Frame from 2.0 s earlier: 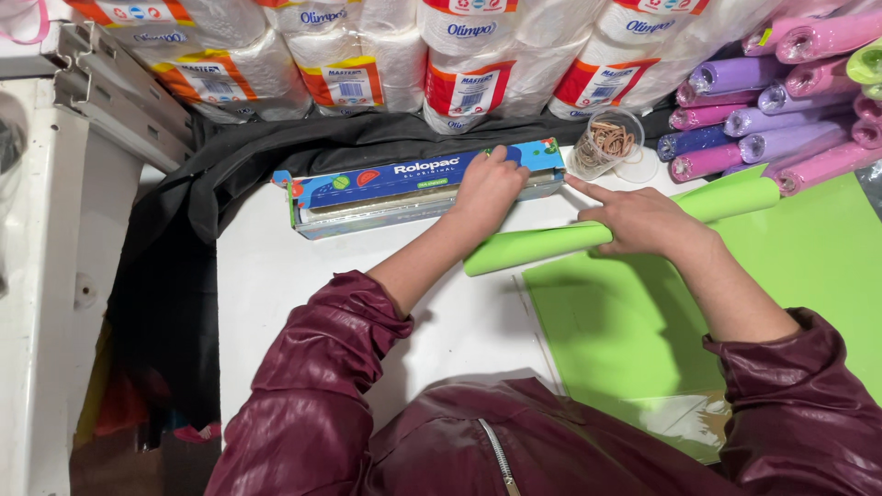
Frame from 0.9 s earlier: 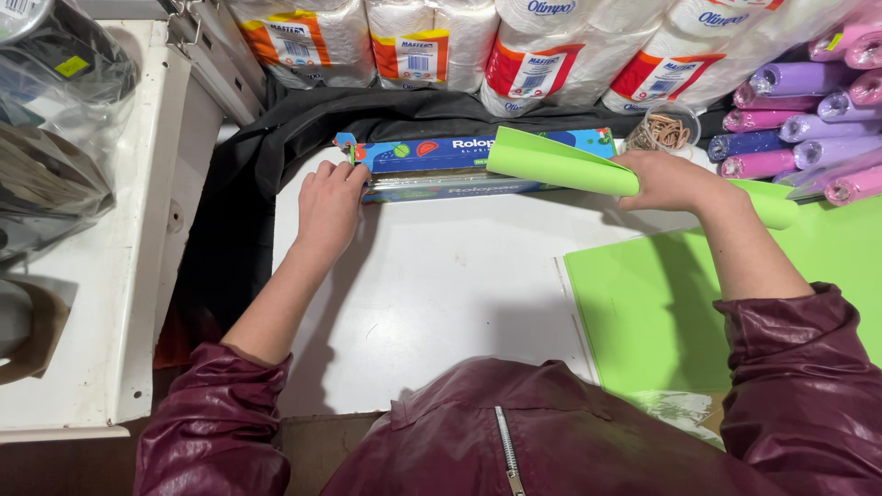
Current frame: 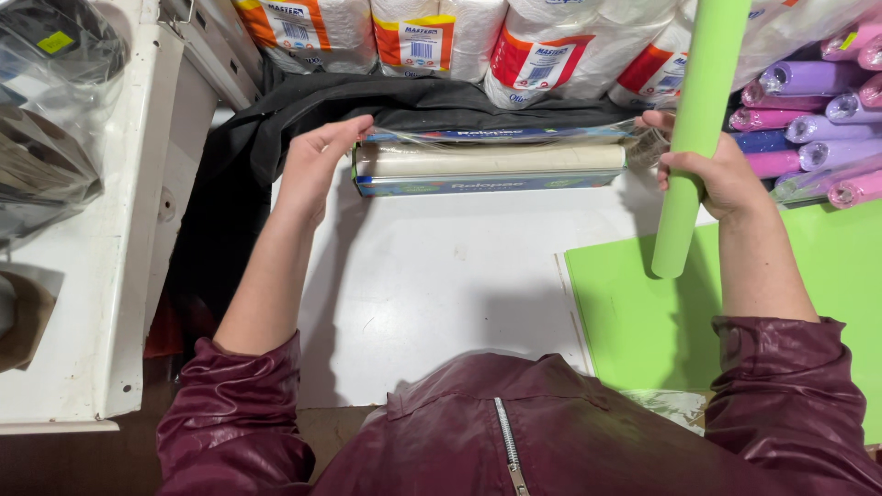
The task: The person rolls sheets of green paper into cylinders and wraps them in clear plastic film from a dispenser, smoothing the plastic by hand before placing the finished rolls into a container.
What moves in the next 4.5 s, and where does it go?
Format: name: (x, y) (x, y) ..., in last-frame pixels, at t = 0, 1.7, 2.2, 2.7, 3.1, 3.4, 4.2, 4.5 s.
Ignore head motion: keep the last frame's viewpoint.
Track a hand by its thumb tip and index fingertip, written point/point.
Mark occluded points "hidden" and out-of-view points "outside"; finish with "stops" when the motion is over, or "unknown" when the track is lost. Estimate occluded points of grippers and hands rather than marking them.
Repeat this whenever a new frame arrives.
rolled green paper: (700, 117) (815, 117) (833, 197) (785, 351) (693, 356) (639, 362) (529, 285) (530, 282)
clear plastic film sheet: (503, 134) (500, 80) (537, 126) (509, 268) (501, 271) (487, 263) (489, 243) (493, 237)
right hand: (664, 160)/(651, 117) (861, 55)/(850, 50) (826, 190)/(818, 98) (736, 386)/(702, 316) (657, 376)/(639, 338) (611, 362)/(621, 348) (510, 297)/(509, 274) (507, 330)/(515, 305)

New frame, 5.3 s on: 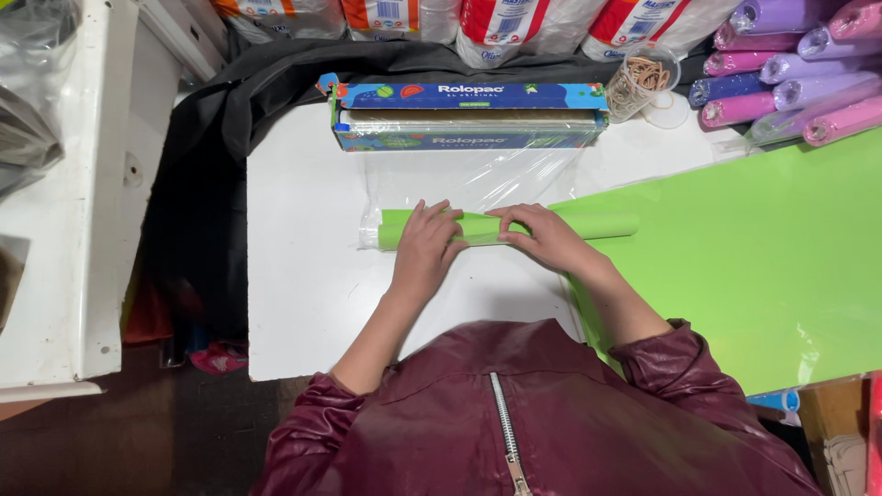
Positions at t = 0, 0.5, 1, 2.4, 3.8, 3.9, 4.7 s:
rolled green paper: (507, 227) (509, 225) (509, 225) (509, 220) (509, 210) (509, 208) (509, 183)
clear plastic film sheet: (475, 182) (474, 181) (477, 181) (475, 177) (472, 178) (478, 177) (482, 161)
left hand: (469, 245)/(461, 234) (469, 229)/(464, 226) (469, 229)/(453, 230) (420, 208)/(419, 197) (458, 221)/(469, 200) (463, 225)/(467, 194) (442, 205)/(445, 178)
right hand: (496, 233)/(501, 236) (512, 244)/(522, 239) (560, 229)/(566, 224) (514, 211)/(522, 206) (526, 211)/(534, 194) (524, 202)/(534, 192) (525, 162)/(539, 159)

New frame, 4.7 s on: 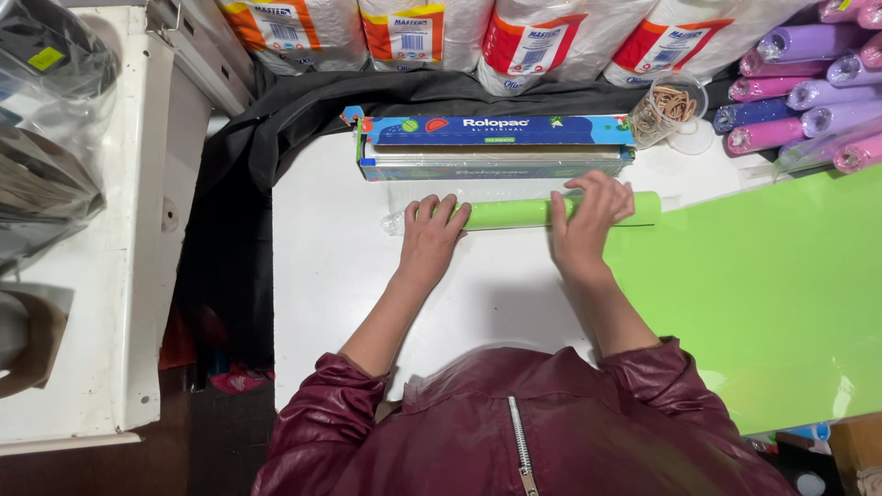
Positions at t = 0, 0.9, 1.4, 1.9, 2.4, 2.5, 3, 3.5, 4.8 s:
rolled green paper: (531, 212) (538, 205) (529, 205) (529, 203) (532, 194) (537, 187) (533, 192) (553, 157) (565, 225)
clear plastic film sheet: (503, 190) (525, 188) (503, 194) (505, 198) (502, 190) (504, 186) (506, 187) (511, 158) (503, 222)
left hand: (463, 232)/(466, 207) (459, 226)/(456, 207) (461, 222)/(461, 197) (461, 219)/(461, 195) (459, 214)/(458, 182) (452, 198)/(455, 177) (446, 196)/(457, 182) (453, 180)/(470, 126) (416, 231)/(429, 200)
right hand: (548, 192)/(561, 189) (412, 222)/(416, 166) (559, 202)/(565, 159) (534, 233)/(539, 193) (550, 204)/(546, 178) (557, 202)/(552, 175) (590, 187)/(601, 154) (586, 166)/(587, 135) (596, 241)/(600, 219)

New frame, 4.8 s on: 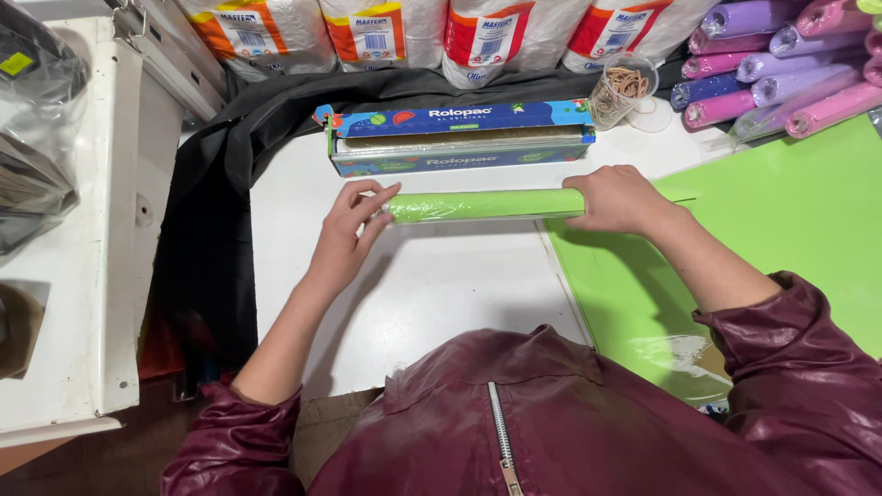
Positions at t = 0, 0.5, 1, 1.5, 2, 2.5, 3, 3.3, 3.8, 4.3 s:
rolled green paper: (535, 204) (523, 211) (506, 224) (505, 221) (516, 216) (501, 218) stops
clear plastic film sheet: (475, 207) (468, 213) (456, 225) (456, 222) (479, 224) (466, 219) stops
left hand: (390, 217)/(400, 186) (379, 215)/(376, 213) (377, 218)/(363, 218) (374, 213)/(375, 201) (405, 229)/(397, 215) (320, 158)/(325, 151) (333, 157)/(336, 156) (324, 153)/(339, 152) (358, 148)/(346, 160) (355, 150)/(352, 159)
right hand: (567, 219)/(570, 198) (557, 226)/(557, 206) (541, 238)/(540, 219) (544, 236)/(540, 215) (591, 222)/(595, 177) (595, 144)/(588, 130) (466, 154)/(465, 148) (364, 162)/(361, 154) (521, 147)/(528, 135) (582, 134)/(588, 143)

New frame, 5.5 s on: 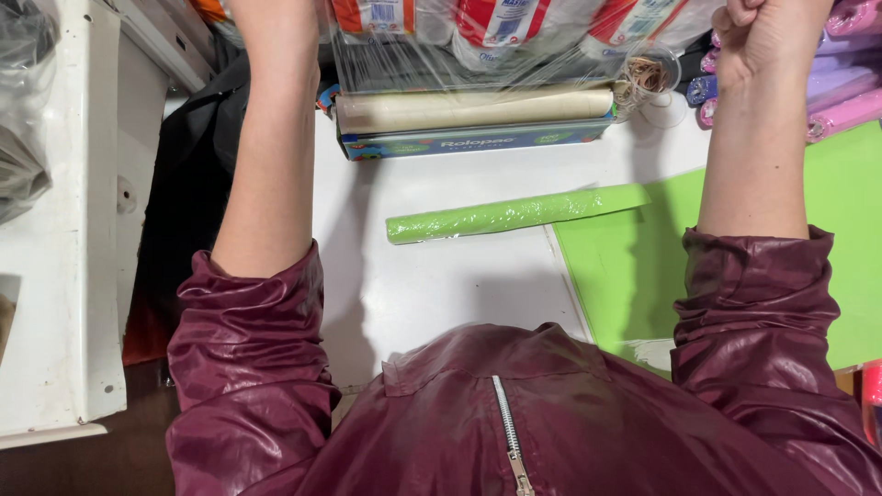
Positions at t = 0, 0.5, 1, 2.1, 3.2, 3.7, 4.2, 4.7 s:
rolled green paper: (513, 215) (513, 215) (513, 215) (471, 231) (450, 225) (451, 220) stops
clear plastic film sheet: (480, 219) (480, 219) (480, 219) (441, 236) (412, 229) (428, 224) (427, 224) hidden
clear plastic film sheet: (482, 48) (499, 42) (540, 27) (517, 218) (524, 247) (530, 239) (517, 205) (517, 205)

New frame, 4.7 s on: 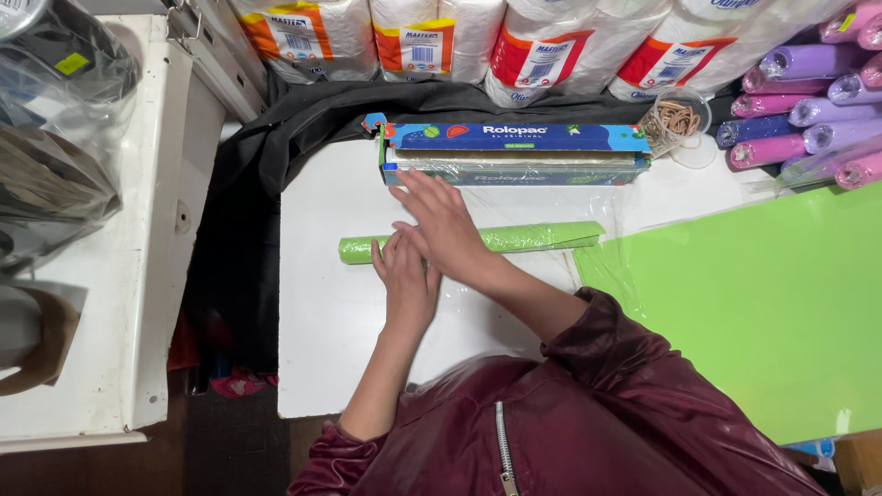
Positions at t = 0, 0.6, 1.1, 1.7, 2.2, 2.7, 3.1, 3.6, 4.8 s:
left hand: (437, 257)/(425, 234) (412, 235)/(412, 233) (413, 235)/(420, 232) (415, 217)/(404, 210) (425, 193)/(426, 204) stops
right hand: (396, 223)/(392, 187) (394, 206)/(382, 180) (408, 201)/(395, 179) (430, 185)/(424, 170) (426, 182)/(424, 178) (429, 182)/(425, 179) (421, 186)/(415, 174) (415, 187)/(406, 174) (399, 183)/(404, 186)

